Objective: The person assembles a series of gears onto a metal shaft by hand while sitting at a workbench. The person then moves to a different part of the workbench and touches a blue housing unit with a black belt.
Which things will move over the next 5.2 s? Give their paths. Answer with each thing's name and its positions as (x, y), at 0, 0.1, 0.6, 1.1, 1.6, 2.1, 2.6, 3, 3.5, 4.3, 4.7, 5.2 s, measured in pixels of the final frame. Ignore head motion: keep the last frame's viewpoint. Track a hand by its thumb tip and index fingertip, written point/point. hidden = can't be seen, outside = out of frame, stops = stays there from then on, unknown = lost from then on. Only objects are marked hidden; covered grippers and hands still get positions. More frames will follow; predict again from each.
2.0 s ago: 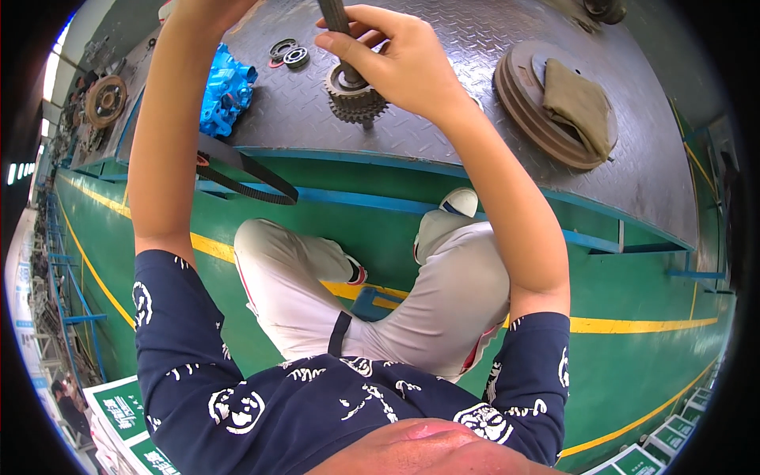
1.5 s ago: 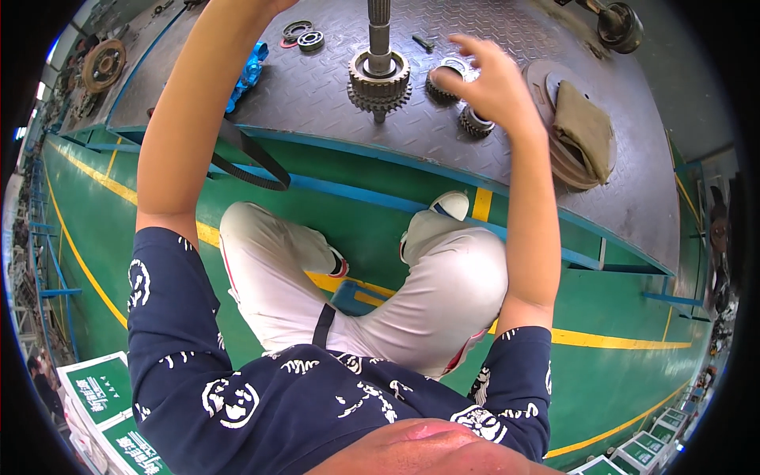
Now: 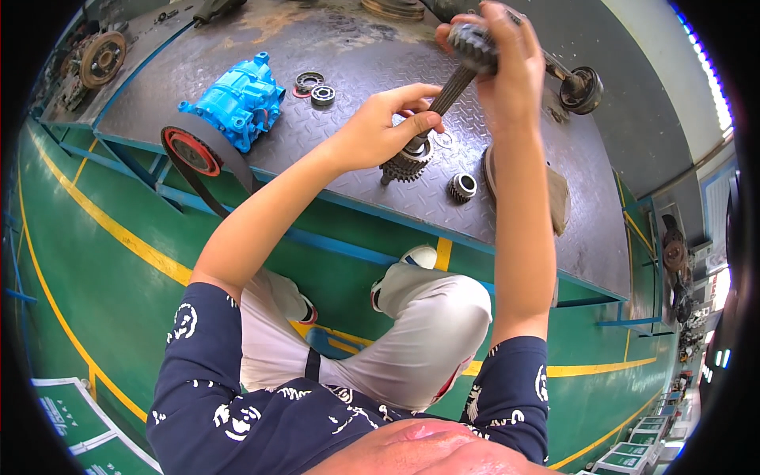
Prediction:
splined metal gear shaft: (430, 119) (418, 125) (419, 109) (409, 115) (410, 118) (361, 109) (346, 94) (353, 107) (382, 127) (443, 132) (450, 139) (449, 142)
large helical gear: (473, 47) (444, 70) (402, 134) (403, 132) (402, 138) (371, 129) (367, 114) (379, 132) (400, 153) (435, 152) stops
small steel gear: (462, 188) (462, 188) (462, 188) (462, 188) (460, 187) (421, 175) (415, 181) (421, 186) hidden hidden (413, 196) (402, 192)
left hand: (432, 113)/(441, 100) (413, 92)/(422, 74) (462, 49)/(464, 31) (458, 37)/(461, 27) (455, 39)/(457, 29) (318, 8)/(333, 10) outside outside outside (495, 53)/(498, 58) (465, 82)/(465, 72) (409, 215)/(408, 153)
right hand: (491, 12)/(487, 6) (446, 38)/(455, 27) (412, 112)/(410, 85) (515, 112)/(487, 105) (452, 194)/(454, 167) (416, 189)/(421, 159) (415, 199)/(431, 152) (404, 212)/(439, 158) (396, 221)/(463, 126) (410, 201)/(462, 122) (452, 125)/(452, 110) (451, 127)/(454, 110)

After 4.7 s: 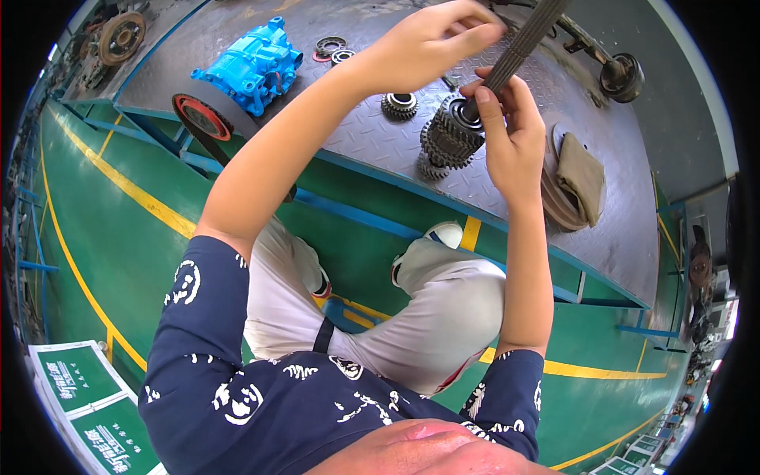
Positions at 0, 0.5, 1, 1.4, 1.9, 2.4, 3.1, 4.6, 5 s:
splined metal gear shaft: (475, 104) (476, 109) (482, 113) (494, 118) (486, 114) (482, 113) (482, 98) (449, 92) (461, 84)
large helical gear: (460, 120) (463, 121) (466, 125) (472, 132) (471, 129) (466, 125) (457, 122) (433, 123) (439, 116)
medium steel gear: (399, 104) (399, 104) (399, 104) (399, 104) (399, 104) (399, 104) (399, 103) hidden (513, 35)
left hand: (490, 43)/(492, 35) (431, 187)/(432, 121) (441, 179)/(436, 111) (453, 171)/(445, 116) (445, 178)/(443, 109) (444, 185)/(438, 117) (409, 119)/(400, 86) outside (513, 45)/outside
right hand: (477, 89)/(478, 74) (475, 91)/(479, 74) (484, 96)/(487, 80) (496, 103)/(500, 83) (497, 99)/(499, 82) (486, 95)/(491, 78) (472, 96)/(476, 79) (431, 100)/(443, 74) (441, 97)/(460, 70)

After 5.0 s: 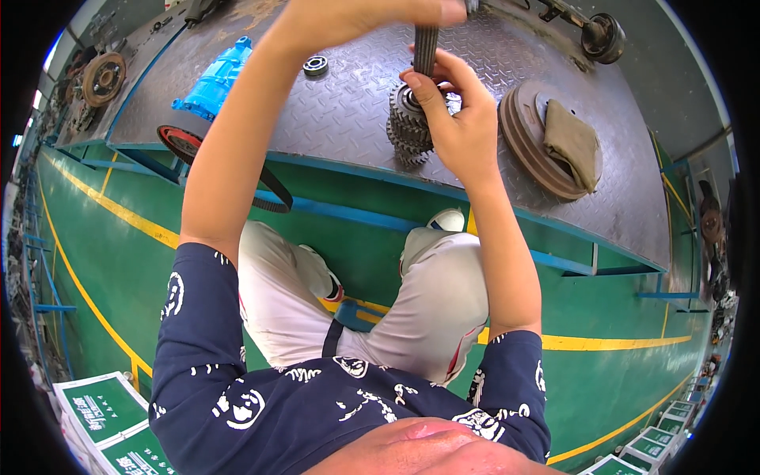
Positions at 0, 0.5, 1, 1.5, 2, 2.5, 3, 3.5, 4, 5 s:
splined metal gear shaft: (423, 69) (444, 59) (440, 65) (449, 73) (451, 72) (440, 74) (438, 72) (434, 66) (444, 62) (391, 59)
large helical gear: (406, 104) (422, 114) (426, 113) (425, 114) (429, 109) (423, 111) (422, 114) (420, 113) (425, 111) (402, 107)
medium steel gear: (457, 7) (443, 70) (432, 85) (431, 94) (436, 92) (426, 94) (426, 95) (423, 93) (430, 95) (398, 89)
steel ball bearing: (315, 67) (315, 67) (315, 67) (315, 67) (329, 73) (348, 63) (382, 48) (464, 22) (445, 77) (395, 72)
left hand: (458, 17)/outside (456, 88)/(463, 28) (436, 100)/(433, 47) (345, 61)/(336, 45) (336, 75)/(321, 61) outside outside outside outside outside
right hand: (404, 85)/(421, 55) (418, 116)/(448, 54) (436, 100)/(452, 50) (441, 84)/(451, 59) (442, 86)/(452, 58) (436, 91)/(443, 61) (433, 91)/(443, 63) (421, 95)/(454, 45) (417, 96)/(454, 44) (411, 171)/(417, 97)

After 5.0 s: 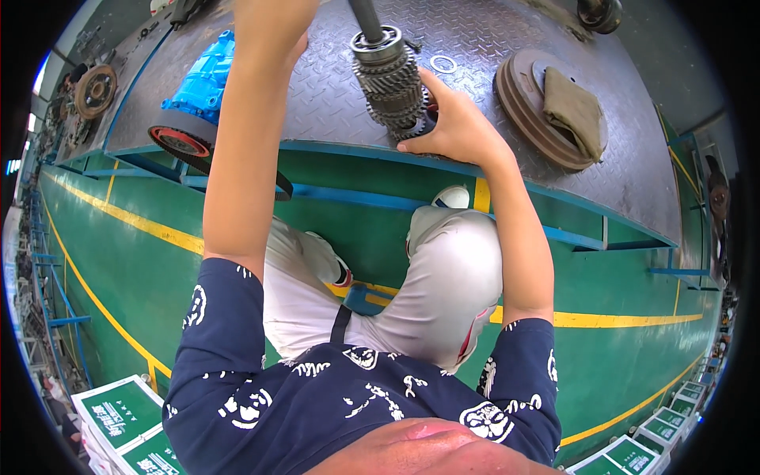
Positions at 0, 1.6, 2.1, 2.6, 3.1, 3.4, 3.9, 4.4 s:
splined metal gear shaft: (373, 33) (307, 81) (378, 75) (376, 101) (368, 98) (366, 105) (358, 107) (368, 104)
large helical gear: (389, 81) (340, 92) (400, 83) (395, 108) (391, 101) (389, 106) (395, 104) (400, 104)
small steel gear: (411, 127) (411, 121) (477, 112) (457, 124) (453, 108) (443, 106) stops
medium steel gear: (384, 63) (315, 86) (382, 77) (381, 102) (377, 99) (375, 106) stops
steel ball bearing: (376, 45) (285, 76) (360, 68) (365, 97) (363, 97) (361, 106) (349, 109) (355, 106)
left hand: outside (128, 64)/(142, 61) (235, 45)/(243, 42) (267, 74)/(275, 69) (268, 94)/(280, 89) (275, 115)/(278, 115) (284, 144)/(275, 112) (198, 201)/(257, 166)
right hand: (407, 147)/(407, 71) (394, 141)/(414, 92) (452, 121)/(480, 70) (441, 138)/(448, 99) (432, 131)/(422, 70) (423, 122)/(411, 82) (419, 120)/(412, 81) (426, 126)/(416, 74)

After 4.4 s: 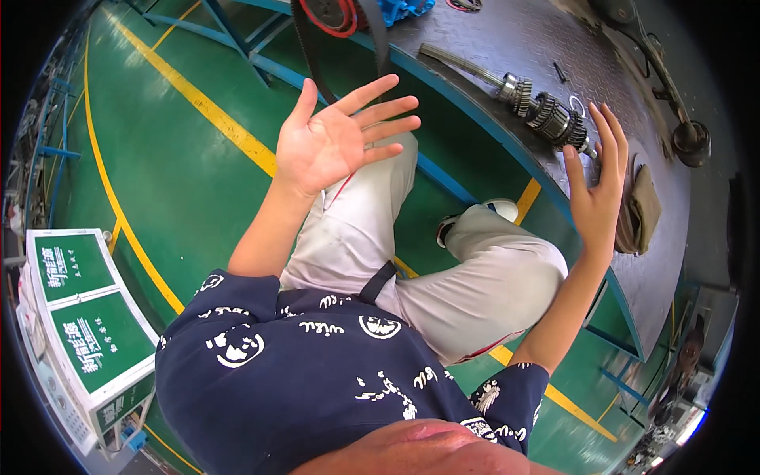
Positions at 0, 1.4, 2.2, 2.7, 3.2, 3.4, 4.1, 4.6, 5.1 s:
black toothed belt: (344, 42) (344, 42) (344, 42) (344, 42) (344, 42) (344, 42) (344, 42) (347, 48) (360, 47)
left hand: (309, 71)/(395, 77) (307, 182)/(304, 170) (421, 206)/(418, 206) (414, 224)/(410, 220) (415, 229)/(410, 223) (416, 229)/(411, 222) (395, 142)/(394, 112) (398, 120)/(391, 95) (390, 102)/(378, 69)
right hand: (569, 148)/(589, 108) (425, 144)/(422, 131) (433, 169)/(432, 156) (419, 176)/(419, 162) (418, 177)/(418, 164) (418, 176)/(418, 162) (428, 165)/(428, 152) (424, 171)/(424, 157) (423, 172)/(425, 158)

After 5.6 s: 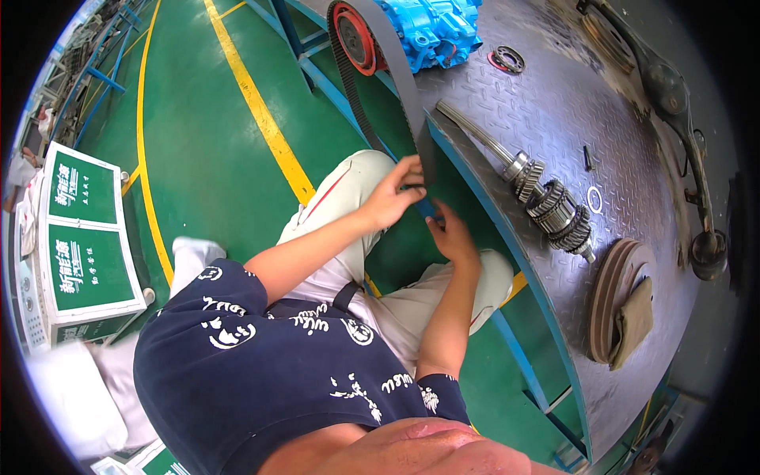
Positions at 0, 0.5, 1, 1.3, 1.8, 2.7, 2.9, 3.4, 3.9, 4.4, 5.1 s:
black toothed belt: (387, 101) (392, 102) (397, 98) (401, 102) (399, 100) (408, 102) (396, 101) (398, 101) (398, 99) (403, 101) (403, 104)
left hand: (421, 192)/(425, 159) (425, 225)/(427, 215) (418, 114)/(409, 123) (419, 132)/(407, 143) (430, 207)/(425, 204) (364, 52)/(319, 12) (399, 53)/outside (411, 54)/(381, 3) (412, 57)/(383, 5) (415, 66)/(397, 13) (407, 80)/(407, 30)
right hand: (428, 219)/(434, 200) (432, 190)/(432, 170) (434, 189)/(433, 196) (428, 202)/(430, 199) (437, 186)/(437, 174) (436, 186)/(435, 181) (434, 184)/(436, 180) (435, 180)/(432, 177) (435, 180)/(434, 179) (431, 181)/(432, 181) (425, 186)/(431, 184)

